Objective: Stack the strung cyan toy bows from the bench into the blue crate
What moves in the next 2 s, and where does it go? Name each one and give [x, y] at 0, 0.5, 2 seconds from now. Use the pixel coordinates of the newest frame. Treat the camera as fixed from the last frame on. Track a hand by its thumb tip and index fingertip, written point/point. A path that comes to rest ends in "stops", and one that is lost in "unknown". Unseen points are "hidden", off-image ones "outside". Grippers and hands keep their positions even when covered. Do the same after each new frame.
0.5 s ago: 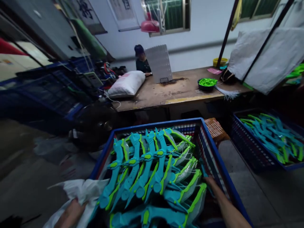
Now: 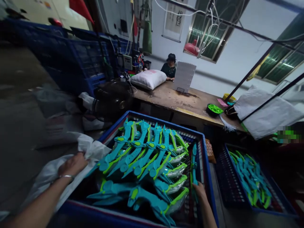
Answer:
white woven sack: hidden [74, 183] [91, 179]
cyan toy bow: [194, 171] [205, 170] [187, 182]
right hand: [193, 183]/[193, 183] [194, 189]/[202, 179] [185, 191]/[189, 181]

